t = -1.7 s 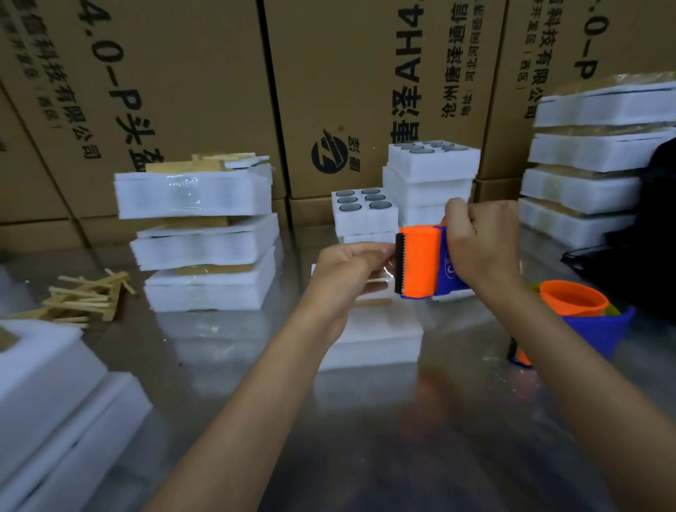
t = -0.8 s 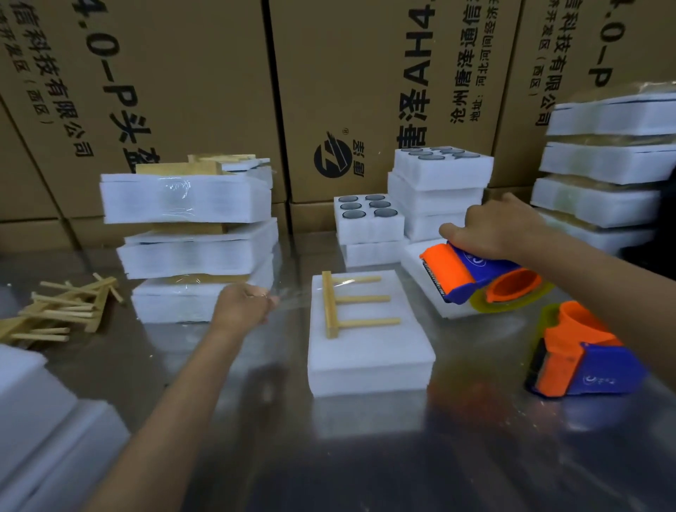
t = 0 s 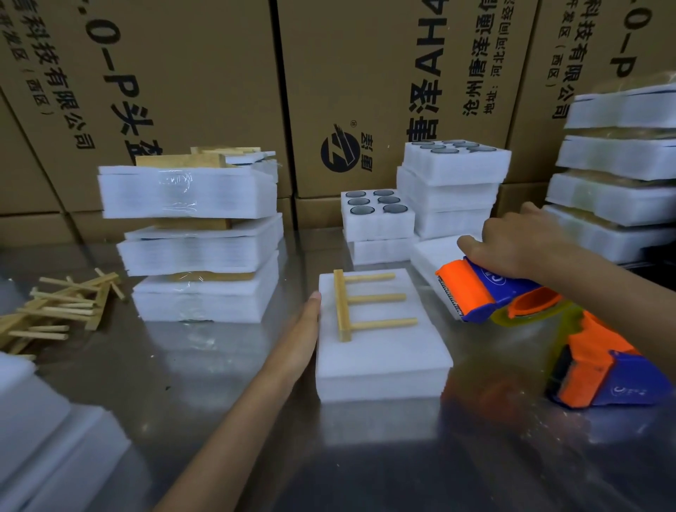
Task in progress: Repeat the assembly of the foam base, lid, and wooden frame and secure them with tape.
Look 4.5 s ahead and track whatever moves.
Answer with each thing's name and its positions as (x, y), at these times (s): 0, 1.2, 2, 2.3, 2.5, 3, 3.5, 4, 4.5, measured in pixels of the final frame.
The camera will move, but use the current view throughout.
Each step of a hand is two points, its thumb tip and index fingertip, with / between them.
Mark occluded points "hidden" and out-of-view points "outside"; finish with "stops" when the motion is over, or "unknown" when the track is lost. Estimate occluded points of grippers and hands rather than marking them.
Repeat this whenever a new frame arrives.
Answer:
orange and blue tape dispenser: (496, 290) (425, 325) (423, 342) (433, 352) (443, 353) (442, 349) (498, 371) (517, 399) (490, 401)
white foam pack with lid and wooden frame: (380, 334) (273, 364) (275, 376) (273, 373) (273, 372) (272, 371) (272, 373) (272, 374) (267, 367)
left hand: (321, 294)/(343, 313) (244, 384)/(231, 342) (296, 298)/(301, 264) (327, 315)/(319, 284) (325, 314)/(320, 284) (347, 321)/(359, 337) (348, 330)/(349, 347) (369, 342)/(377, 338) (400, 361)/(391, 367)
right hand: (456, 232)/(492, 253) (390, 254)/(417, 277) (384, 267)/(410, 292) (398, 287)/(416, 305) (407, 289)/(425, 309) (403, 289)/(427, 308) (445, 300)/(459, 319) (462, 325)/(486, 338) (457, 349)/(466, 349)

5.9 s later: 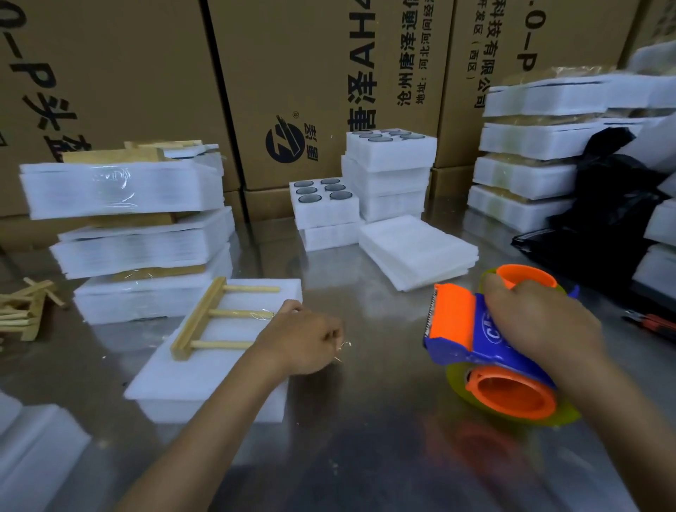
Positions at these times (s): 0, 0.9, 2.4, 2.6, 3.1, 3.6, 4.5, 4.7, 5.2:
orange and blue tape dispenser: (494, 346) (387, 297) (402, 309) stops
white foam pack with lid and wooden frame: (222, 348) (222, 348) (222, 348) (222, 348) (233, 351) (222, 351) (224, 315) (237, 306) (234, 311)
left hand: (330, 331)/(337, 346) (331, 334)/(329, 350) (339, 321)/(346, 335) (342, 325)/(348, 323) (236, 296)/(223, 282) (292, 323)/(221, 282) (201, 295)/(215, 308) (206, 279)/(216, 290) (191, 278)/(216, 277)
right hand: (492, 277)/(500, 317) (402, 246)/(406, 287) (353, 353)/(351, 364) (348, 344)/(350, 375) (338, 354)/(344, 387) (341, 350)/(350, 356) (260, 287)/(277, 273) (269, 297)/(292, 285) (282, 309)/(273, 302)

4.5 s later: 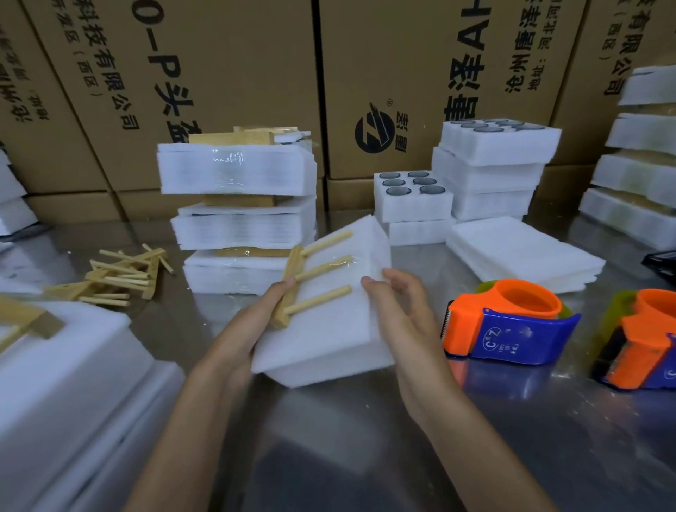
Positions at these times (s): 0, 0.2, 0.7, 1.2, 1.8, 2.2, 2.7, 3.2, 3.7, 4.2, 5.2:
white foam pack with lid and wooden frame: (327, 304) (340, 296) (339, 301) (361, 279) (347, 170) (339, 197) (344, 208) (339, 214) stops
white foam base with six cups: (412, 194) (412, 194) (412, 194) (412, 194) (412, 194) (412, 194) (412, 194) (412, 194) (407, 192) (399, 173) (359, 321)
left hand: (302, 280)/(310, 294) (309, 264)/(314, 276) (299, 262)/(316, 263) (306, 269)/(334, 277) (303, 287)/(307, 299) (305, 285)/(305, 300) (305, 284)/(306, 298) (305, 284)/(306, 299) (304, 285)/(305, 298) (301, 282)/(308, 294) (319, 280)/(301, 281)
right hand: (369, 280)/(379, 267) (373, 292)/(389, 281) (385, 306)/(369, 296) (409, 302)/(404, 297) (355, 156)/(371, 161) (360, 166)/(370, 182) (358, 231)/(357, 189) (354, 227)/(361, 215) (409, 217)/(407, 192) (416, 203)/(403, 176) (444, 233)/(444, 223)

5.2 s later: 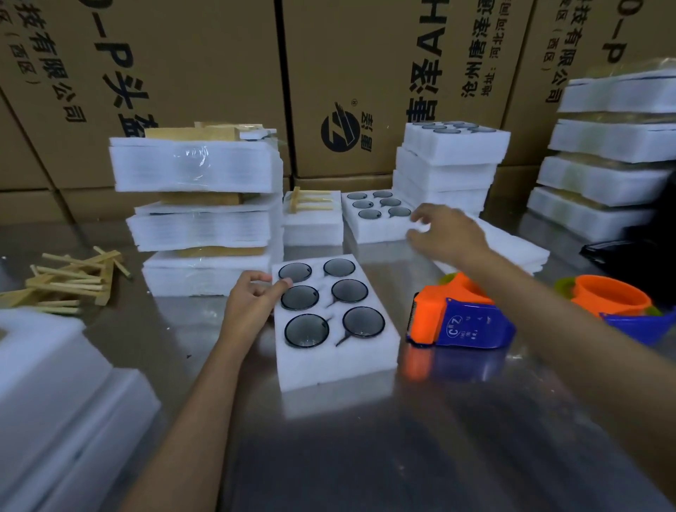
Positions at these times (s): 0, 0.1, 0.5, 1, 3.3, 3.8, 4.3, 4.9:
orange and blue tape dispenser: (463, 317) (463, 317) (463, 317) (463, 317) (463, 317) (463, 317) (455, 313) (483, 255)
white foam base with six cups: (331, 317) (333, 317) (333, 314) (326, 344) (396, 395) stops
thin white foam lid: (502, 243) (475, 241) (422, 212) (328, 297) (324, 311) (324, 311) (331, 305) (369, 320)
wooden frame with three pegs: hidden hidden hidden hidden (247, 214) (306, 269) (323, 282) (364, 299)
left hand: (289, 277)/(271, 280) (290, 277)/(271, 280) (291, 277)/(271, 279) (274, 276)/(262, 292) (241, 254)/(246, 277) (304, 258)/(298, 273) (313, 274)/(308, 289) (357, 284)/(327, 280)
right hand: (409, 229)/(409, 219) (436, 235)/(459, 215) (433, 206)/(444, 206) (273, 285)/(293, 296) (294, 251)/(277, 247) (360, 276)/(344, 282) (461, 277)/(474, 308) (529, 204)/(508, 233)

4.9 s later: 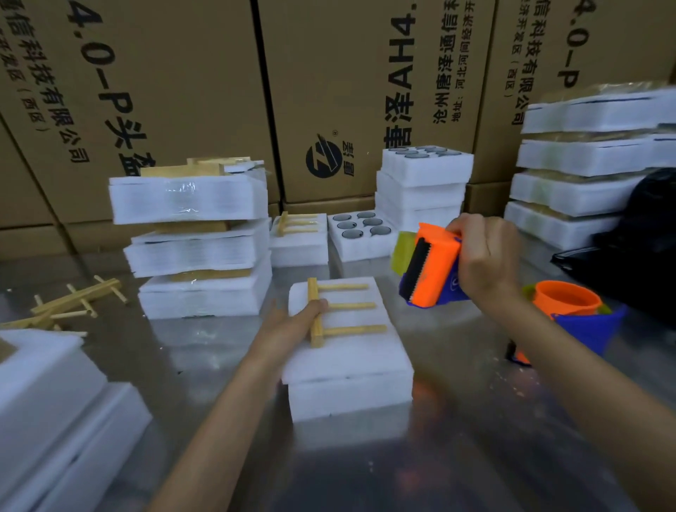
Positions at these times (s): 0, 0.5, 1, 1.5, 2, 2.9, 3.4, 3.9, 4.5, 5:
orange and blue tape dispenser: (438, 266) (425, 270) (412, 283) (408, 281) (403, 287) (403, 286) (398, 285) (403, 277) (411, 272) (463, 275)
left hand: (330, 297)/(307, 296) (405, 263)/(407, 233) (357, 248)/(367, 239) (352, 255)/(360, 242) (351, 256)/(359, 249) (350, 267)/(356, 272) (355, 258)/(354, 277) (369, 246)/(356, 267) (328, 211)/(310, 234) (219, 159)/(214, 179)
right hand: (465, 219)/(459, 246) (450, 219)/(444, 250) (441, 233)/(413, 258) (446, 232)/(415, 254) (436, 237)/(422, 261) (442, 243)/(425, 264) (436, 238)/(418, 259) (433, 232)/(427, 262) (432, 215)/(431, 244) (432, 239)/(443, 231)

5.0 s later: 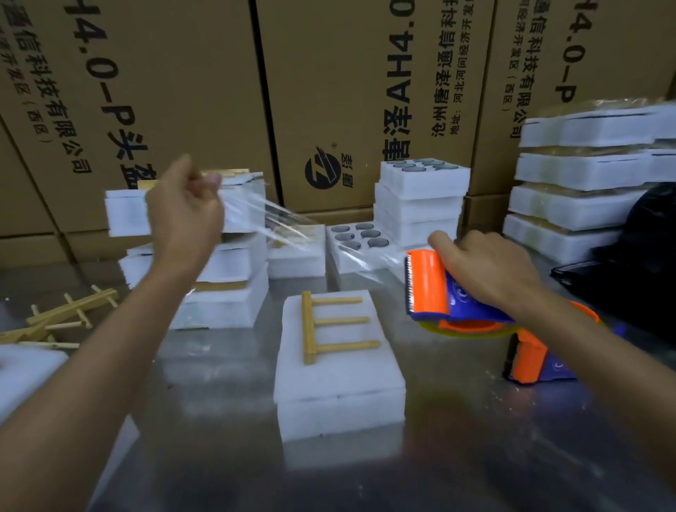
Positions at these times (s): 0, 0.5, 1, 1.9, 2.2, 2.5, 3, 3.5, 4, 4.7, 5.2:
orange and blue tape dispenser: (456, 292) (445, 293) (439, 312) (486, 280) (482, 287) (482, 286) (478, 248) (366, 238) (353, 273) (367, 272) (367, 272)
left hand: (212, 175)/(206, 194) (220, 335)/(217, 343) (278, 362)/(273, 364) (376, 304)/(370, 286) (389, 302)/(386, 288) (416, 293)/(425, 306) (429, 305)/(436, 309) (428, 315)/(425, 327) (434, 324)/(419, 333) (417, 310)/(429, 312) (419, 309)/(431, 314)
right hand: (425, 255)/(436, 247) (392, 246)/(422, 256) (398, 267)/(435, 280) (444, 237)/(480, 250) (441, 242)/(482, 254) (442, 246)/(482, 256) (443, 209)/(469, 218) (370, 198)/(373, 202) (352, 253)/(351, 235) (429, 300)/(409, 325) (425, 303)/(412, 313)

